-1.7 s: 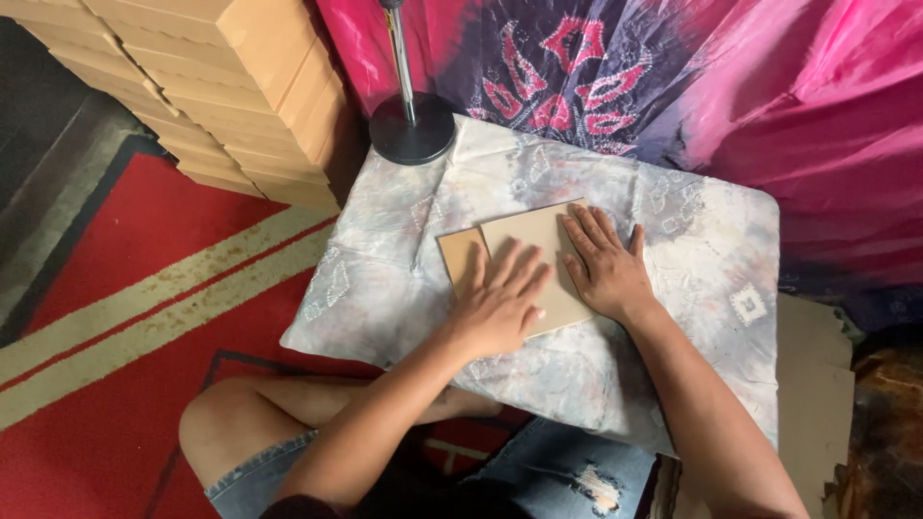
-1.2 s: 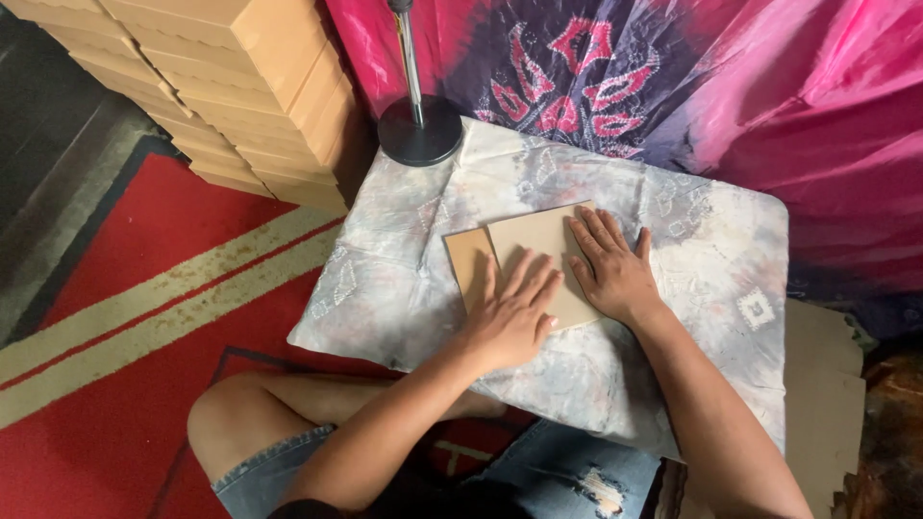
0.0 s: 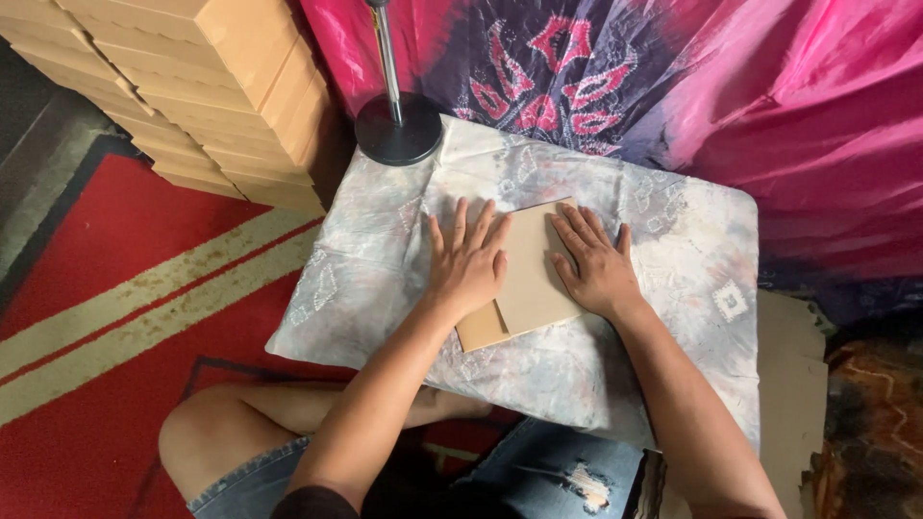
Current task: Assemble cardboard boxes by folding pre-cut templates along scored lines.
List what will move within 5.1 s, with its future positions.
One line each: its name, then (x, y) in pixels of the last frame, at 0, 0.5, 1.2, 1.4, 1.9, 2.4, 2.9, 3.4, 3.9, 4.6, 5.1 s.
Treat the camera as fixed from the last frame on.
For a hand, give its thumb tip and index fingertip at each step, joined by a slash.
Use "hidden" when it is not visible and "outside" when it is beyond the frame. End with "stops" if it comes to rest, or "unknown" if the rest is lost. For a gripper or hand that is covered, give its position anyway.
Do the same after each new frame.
left hand: (502, 257)/(507, 217) (504, 266)/(507, 223) (526, 308)/(537, 263) (521, 294)/(534, 253) (505, 262)/(513, 222) (504, 268)/(509, 228) (506, 284)/(514, 243) (536, 319)/(548, 283) (539, 319)/(557, 278) (497, 261)/(503, 220) (503, 259)/(508, 220)

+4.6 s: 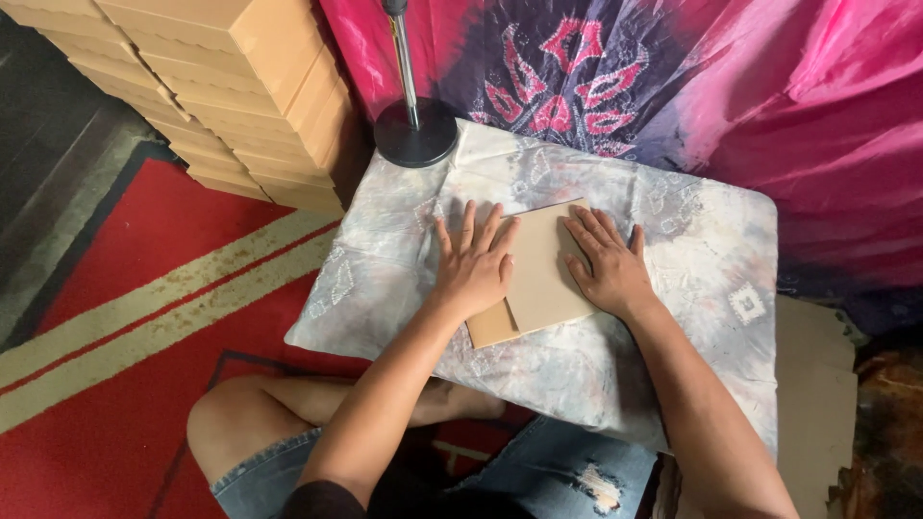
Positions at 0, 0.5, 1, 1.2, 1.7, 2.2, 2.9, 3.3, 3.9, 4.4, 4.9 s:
left hand: (509, 261)/(515, 221) (515, 259)/(521, 221) (517, 258)/(521, 217) (548, 315)/(562, 275) (525, 275)/(532, 234) (530, 289)/(544, 250) (521, 272)/(528, 231) (532, 283)/(542, 247) (533, 290)/(544, 251) (529, 287)/(537, 244) (529, 286)/(535, 243)

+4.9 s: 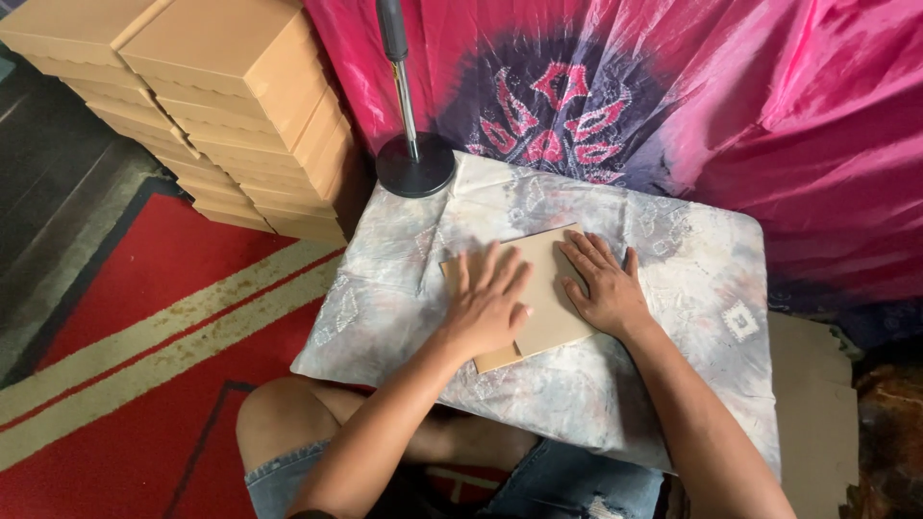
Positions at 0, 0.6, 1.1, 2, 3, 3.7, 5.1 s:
left hand: (525, 308)/(529, 267) (535, 317)/(543, 275) (522, 301)/(529, 262) (532, 317)/(539, 279) (511, 285)/(514, 247) (542, 337)/(555, 302) (489, 307)/(490, 252)
right hand: (567, 284)/(560, 243) (567, 284)/(561, 244) (566, 286)/(561, 245) (565, 285)/(560, 245) (565, 285)/(559, 244) (566, 285)/(561, 244) (592, 329)/(586, 291)

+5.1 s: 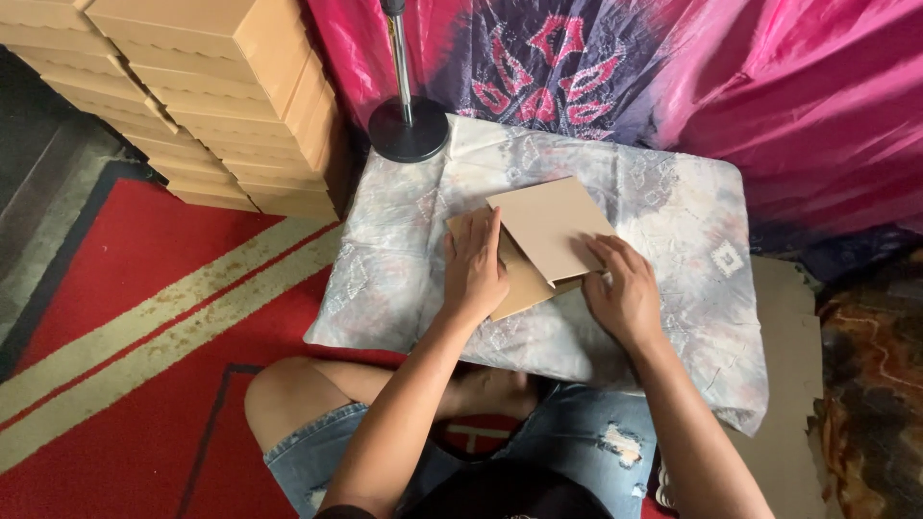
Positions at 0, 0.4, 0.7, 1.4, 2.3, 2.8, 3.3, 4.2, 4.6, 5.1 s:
brown cardboard box template: (534, 245) (557, 236) (597, 221) (589, 225) (590, 224) (573, 226) (514, 247) (514, 249) (510, 242) (526, 233)
left hand: (496, 262)/(495, 207) (499, 263)/(503, 215) (498, 263)/(507, 234) (496, 263)/(506, 235) (496, 264)/(506, 237) (497, 263)/(506, 239) (504, 273)/(501, 240) (450, 242)/(461, 227) (477, 265)/(461, 224) (495, 199)/(521, 169)
right hand: (595, 274)/(588, 239) (627, 256)/(621, 255) (642, 254)/(650, 232) (695, 232)/(714, 213) (697, 225)/(703, 202) (659, 238)/(663, 211) (516, 295)/(503, 270) (510, 298)/(508, 268) (528, 306)/(516, 277) (588, 260)/(586, 228)

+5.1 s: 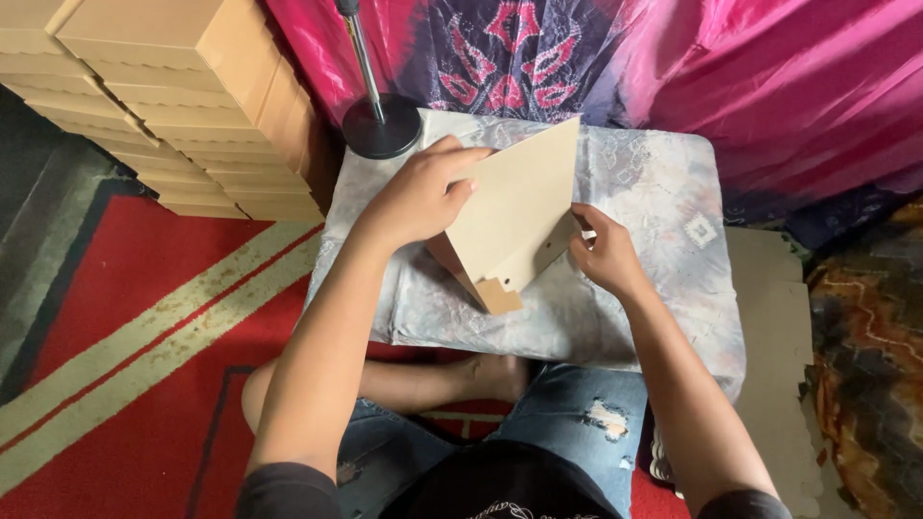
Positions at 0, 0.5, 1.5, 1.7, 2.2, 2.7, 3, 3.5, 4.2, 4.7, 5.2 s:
brown cardboard box template: (508, 216) (481, 195) (477, 201) (478, 204) (487, 216) (492, 211) (502, 206) (471, 190) (460, 199) stops
left hand: (471, 184)/(494, 153) (432, 177)/(379, 129) (451, 245)/(420, 214) (452, 247)/(413, 209) (421, 274)/(411, 254) (408, 263)/(404, 242) (435, 271)/(423, 255) (422, 260)/(407, 234) (431, 251)/(422, 220) (426, 199)/(409, 166) (424, 199)/(400, 166)
right hand: (573, 240)/(569, 208) (555, 250)/(546, 244) (541, 264)/(546, 213) (531, 248)/(530, 235) (532, 241)/(532, 240) (534, 240)/(532, 242) (539, 239)/(538, 241) (524, 227)/(524, 225) (510, 232)/(508, 207) (495, 192)/(501, 159) (481, 173)/(490, 136)

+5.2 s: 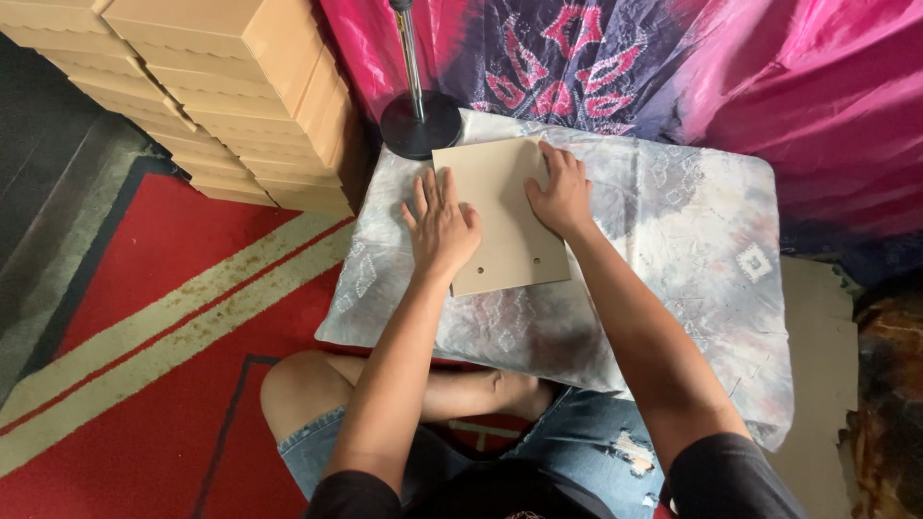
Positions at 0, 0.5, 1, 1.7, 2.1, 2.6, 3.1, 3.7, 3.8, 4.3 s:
brown cardboard box template: (500, 215) (502, 210) (496, 215) (496, 225) (493, 229) (488, 227) (495, 224) (507, 223) (510, 227) (543, 210)
left hand: (469, 211)/(446, 173) (467, 210)/(444, 161) (436, 172)/(418, 143) (436, 167)/(431, 152) (476, 213)/(479, 183) (476, 227)/(481, 194) (439, 284)/(474, 248) (502, 227)/(486, 211) (504, 227)/(487, 215) (422, 192)/(436, 151)
right hand: (529, 184)/(542, 145) (533, 133)/(530, 130) (536, 139)/(533, 150) (520, 156)/(522, 139) (515, 171)/(510, 151) (508, 306)/(505, 263) (505, 289)/(489, 269) (588, 272)/(565, 252) (567, 289)/(562, 252) (612, 247)/(598, 244)

